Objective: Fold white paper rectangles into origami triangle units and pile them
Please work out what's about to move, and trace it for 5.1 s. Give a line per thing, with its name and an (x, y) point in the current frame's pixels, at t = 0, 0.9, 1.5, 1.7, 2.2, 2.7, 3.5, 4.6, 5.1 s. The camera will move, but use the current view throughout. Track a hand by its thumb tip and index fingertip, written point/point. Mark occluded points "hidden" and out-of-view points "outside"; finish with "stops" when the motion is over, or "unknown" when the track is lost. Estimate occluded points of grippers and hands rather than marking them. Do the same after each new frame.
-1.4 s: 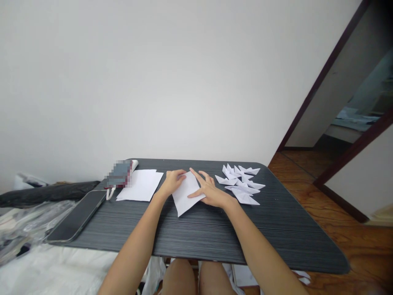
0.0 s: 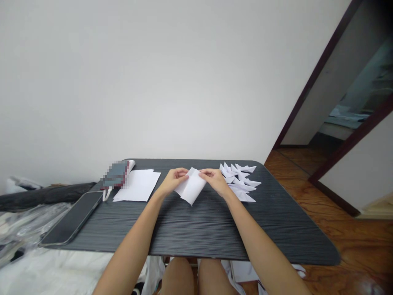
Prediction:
white paper sheet: (192, 187) (192, 193) (193, 193) (193, 187) (194, 181) (194, 180) (187, 173) (194, 181) (196, 179)
left hand: (189, 177)/(191, 174) (192, 177)/(195, 177) (192, 176)/(194, 180) (189, 173)/(192, 176) (186, 169)/(188, 174) (185, 169)/(186, 174) (173, 165)/(174, 161) (190, 175)/(191, 176) (190, 170)/(195, 175)
right hand: (200, 175)/(198, 176) (196, 176)/(197, 179) (196, 176)/(197, 178) (200, 172)/(198, 168) (200, 172)/(199, 174) (197, 178)/(195, 179) (197, 176)/(197, 182) (202, 170)/(198, 168) (199, 176)/(193, 172)

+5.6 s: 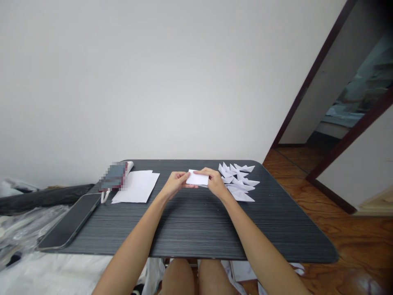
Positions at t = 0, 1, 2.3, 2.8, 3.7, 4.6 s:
white paper sheet: (198, 178) (200, 188) (191, 179) (197, 174) (197, 177) (199, 177)
left hand: (191, 173)/(196, 177) (198, 184)/(200, 188) (184, 169)/(185, 179) (190, 174)/(194, 166) (189, 175)/(192, 175) (192, 176)/(193, 172)
right hand: (202, 176)/(194, 173) (198, 177)/(195, 178) (197, 174)/(195, 180) (202, 170)/(201, 178) (203, 170)/(201, 175) (201, 174)/(205, 175)

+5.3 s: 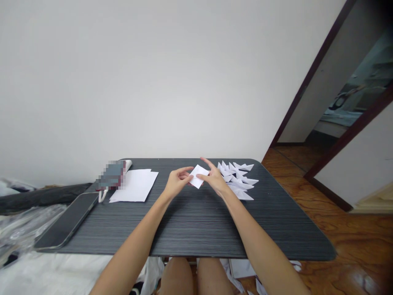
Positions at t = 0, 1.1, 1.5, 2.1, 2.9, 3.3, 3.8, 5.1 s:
white paper sheet: (198, 176) (199, 180) (200, 180) (199, 182) (199, 185) (199, 178) (195, 179) (195, 189)
left hand: (194, 177)/(194, 169) (190, 174)/(189, 184) (192, 176)/(196, 174) (192, 174)/(196, 176) (196, 181)/(200, 180) (188, 171)/(194, 170) (190, 173)/(192, 172) (195, 195)/(195, 188)
right hand: (198, 176)/(201, 158) (197, 177)/(200, 185) (198, 177)/(192, 174) (200, 180)/(193, 181) (197, 180)/(195, 184) (199, 174)/(194, 177) (195, 176)/(195, 173) (195, 185)/(193, 187)

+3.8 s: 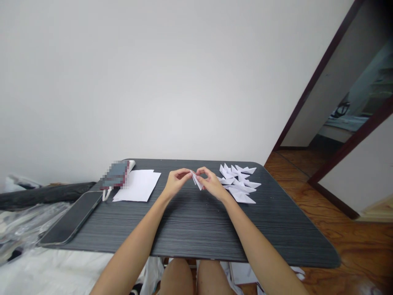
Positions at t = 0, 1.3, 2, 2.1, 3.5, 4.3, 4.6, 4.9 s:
white paper sheet: (197, 180) (197, 191) (195, 188) stops
left hand: (192, 175)/(194, 174) (197, 197)/(197, 189) (192, 189)/(195, 190) (191, 187)/(191, 190) (185, 186)/(182, 186) (184, 184)/(189, 182) (181, 181)/(185, 181) (190, 186)/(189, 182)
right hand: (198, 177)/(197, 175) (197, 187)/(195, 188) (198, 187)/(195, 190) (198, 185)/(197, 188) (200, 186)/(199, 184) (202, 185)/(198, 182) (201, 183)/(197, 181) (195, 186)/(199, 181)

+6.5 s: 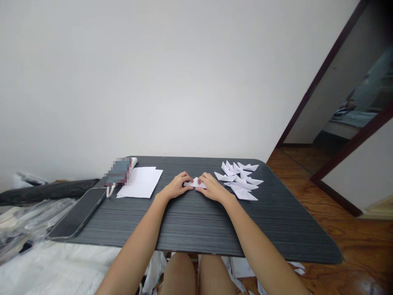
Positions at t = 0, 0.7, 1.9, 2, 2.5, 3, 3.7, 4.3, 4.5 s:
white paper sheet: (195, 184) (197, 175) (200, 182) (200, 182) (201, 181) (202, 178) (201, 180) (198, 177) (197, 177)
left hand: (193, 187)/(194, 183) (193, 177)/(193, 170) (196, 177)/(200, 182) (197, 177)/(201, 181) (197, 177)/(200, 178) (201, 183)/(204, 174) (198, 177)/(199, 183) (193, 173)/(194, 182) (193, 172)/(197, 176)
right hand: (199, 187)/(198, 184) (201, 175)/(197, 172) (205, 173)/(203, 176) (205, 174)/(203, 175) (203, 177)/(201, 176) (205, 173)/(204, 172) (205, 169)/(201, 173) (208, 170)/(202, 166) (209, 169)/(205, 168)

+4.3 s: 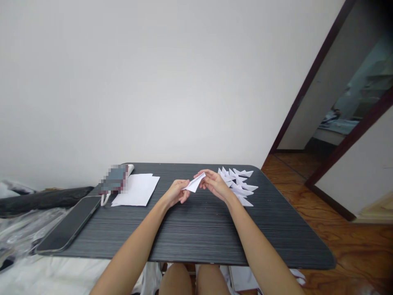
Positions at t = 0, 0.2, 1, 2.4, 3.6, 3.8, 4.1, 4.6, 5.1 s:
white paper sheet: (195, 184) (194, 183) (196, 178) (199, 178) (194, 176) (194, 177) (192, 175) (193, 173) (196, 175)
left hand: (191, 179)/(191, 189) (190, 179)/(194, 182) (185, 175)/(189, 175) (191, 182)/(194, 182) (187, 177)/(185, 178) (186, 176)/(186, 177) (183, 176)/(185, 177) (185, 175)/(186, 173) (184, 176)/(187, 176)
right hand: (204, 177)/(199, 173) (206, 175)/(201, 175) (206, 175)/(206, 174) (207, 173)/(206, 175) (205, 179)/(204, 175) (206, 179)/(204, 175) (207, 177)/(203, 176) (204, 174)/(203, 174) (208, 175)/(207, 175)

